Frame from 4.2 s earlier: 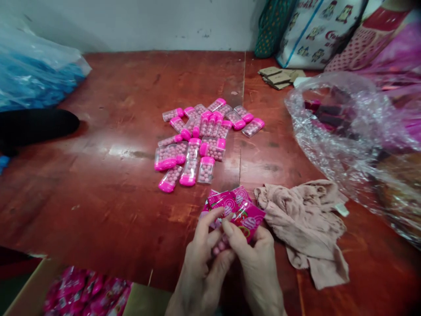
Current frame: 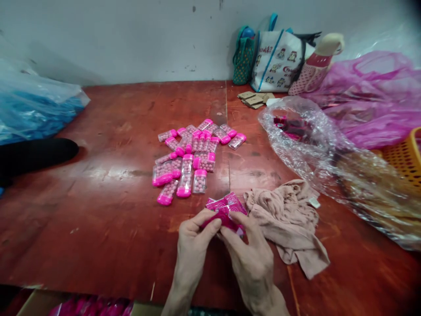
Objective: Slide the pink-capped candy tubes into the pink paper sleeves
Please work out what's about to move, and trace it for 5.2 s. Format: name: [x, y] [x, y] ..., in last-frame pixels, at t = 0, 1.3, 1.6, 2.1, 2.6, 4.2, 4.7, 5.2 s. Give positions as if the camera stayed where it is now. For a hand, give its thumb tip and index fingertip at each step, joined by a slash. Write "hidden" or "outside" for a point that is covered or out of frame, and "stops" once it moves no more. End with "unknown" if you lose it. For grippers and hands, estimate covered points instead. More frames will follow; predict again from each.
pink-capped candy tube: [199, 182] [199, 182] [199, 182] [199, 182] [203, 185] [198, 225] [201, 228] [202, 231]
pink printed sleeve: [222, 219] [205, 215] [194, 218] [181, 226] [156, 217] [176, 203] [181, 204] [187, 205]
left hand: [222, 222]/[224, 214] [195, 214]/[189, 205] [196, 223]/[190, 209] [174, 218]/[176, 217] [146, 212]/[150, 212] [180, 210]/[196, 207] unknown
right hand: [229, 233]/[223, 224] [214, 221]/[215, 241] [206, 222]/[206, 241] [199, 209]/[199, 231] [196, 197]/[196, 189] [208, 241]/[207, 212] [206, 237]/[201, 215] [209, 236]/[201, 215]

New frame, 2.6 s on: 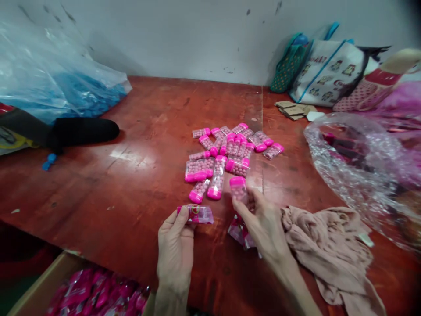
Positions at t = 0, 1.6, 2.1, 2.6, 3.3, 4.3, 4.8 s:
pink-capped candy tube: [239, 190] [233, 232] [236, 236] [240, 240] [241, 237] [234, 237] [234, 235]
pink printed sleeve: [196, 214] [219, 205] [225, 208] [230, 210] [236, 208] [226, 207] [226, 205]
left hand: [188, 207]/[189, 207] [226, 214]/[239, 213] unknown
right hand: [235, 202]/[234, 194] [247, 253]/[251, 222] [248, 248]/[241, 222] [251, 248]/[242, 222] [252, 247]/[248, 222] [241, 245]/[235, 228] [244, 240]/[232, 229]

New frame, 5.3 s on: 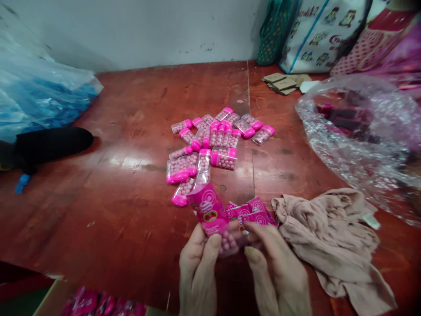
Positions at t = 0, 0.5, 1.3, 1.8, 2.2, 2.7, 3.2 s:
pink-capped candy tube: [222, 237] [236, 245] [243, 246] [236, 239] [246, 241] [246, 245] [250, 252]
pink printed sleeve: [208, 209] [248, 217] [254, 219] [246, 210] [261, 217] [257, 219] [259, 222]
left hand: [224, 234]/[230, 223] [239, 251]/[245, 243] [244, 245]/[251, 248] [239, 242]/[241, 247] [248, 248]/[252, 246] [247, 243]/[253, 251] [252, 239]/[256, 258]
right hand: [244, 245]/[242, 223] [244, 238]/[240, 251] [241, 237]/[237, 240] [243, 242]/[233, 238] [250, 229]/[243, 231] [262, 225]/[254, 218] [263, 223]/[265, 250]

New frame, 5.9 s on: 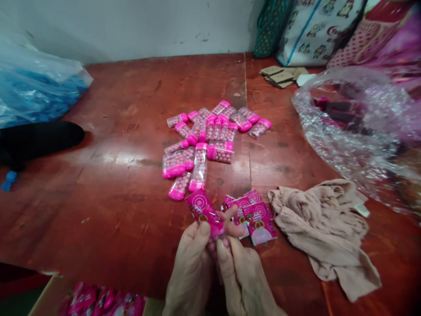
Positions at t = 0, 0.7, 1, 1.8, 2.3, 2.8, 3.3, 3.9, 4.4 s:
pink-capped candy tube: [217, 237] [214, 236] [209, 235] [217, 243] [223, 236] [226, 233] [226, 233] [225, 232] [216, 227]
pink printed sleeve: [204, 213] [205, 213] [193, 203] [212, 207] [222, 202] [223, 201] [224, 201] [223, 200] [213, 197]
left hand: [216, 216]/[226, 218] [220, 224]/[231, 236] unknown
right hand: [223, 255]/[219, 239] [214, 263]/[214, 241] [229, 245]/[216, 228] [235, 237]/[223, 223] [246, 228]/[230, 215] [244, 233]/[235, 237] [242, 230]/[237, 241] [244, 229]/[234, 236] [243, 233]/[232, 238]

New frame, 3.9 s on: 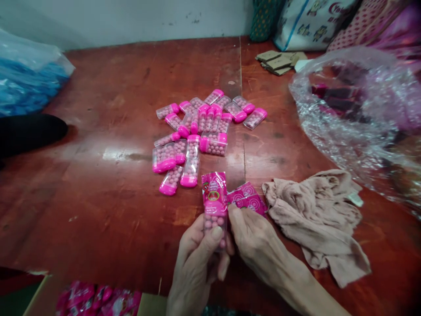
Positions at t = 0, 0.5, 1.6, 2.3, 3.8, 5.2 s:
pink-capped candy tube: [216, 226] [207, 222] [211, 228] [219, 226] [222, 229] [214, 227]
pink printed sleeve: [214, 194] [204, 191] [210, 194] [220, 194] [239, 204] [244, 207]
left hand: [221, 224]/[225, 237] [214, 220]/[216, 230] [214, 223]/[219, 238] [222, 222]/[226, 236] [231, 225]/[235, 232] [211, 221]/[219, 211]
right hand: [236, 223]/[226, 230] [235, 227]/[224, 232] [237, 225]/[223, 226] [240, 218]/[231, 229] [225, 203]/[230, 212] [247, 196]/[240, 193]

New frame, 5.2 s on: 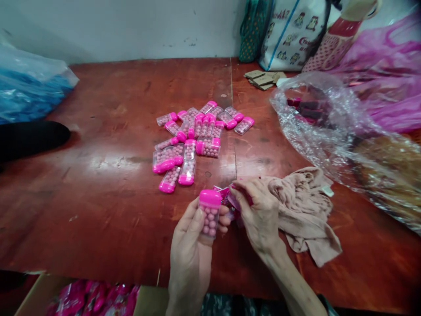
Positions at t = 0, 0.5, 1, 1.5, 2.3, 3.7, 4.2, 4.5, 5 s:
pink-capped candy tube: [209, 213] [233, 207] [264, 202] [283, 234] [276, 192] stops
pink printed sleeve: [234, 198] [236, 197] [238, 195] [233, 199] [224, 200] [237, 224] [224, 211] [229, 205] [232, 207]
left hand: [206, 208]/[213, 201] [230, 209]/[225, 193] [228, 210]/[230, 195] [235, 204]/[237, 199] [228, 199]/[220, 197] [222, 202]/[227, 212] [205, 196]/[211, 200] [215, 201]/[221, 205] [219, 203]/[229, 207]
right hand: [237, 189]/[231, 187] [231, 200]/[230, 185] [270, 193]/[270, 180] [283, 217]/[274, 202] [274, 188]/[277, 173] [245, 215]/[255, 242] [228, 223]/[226, 226] [236, 212]/[232, 221] [231, 216]/[229, 228]

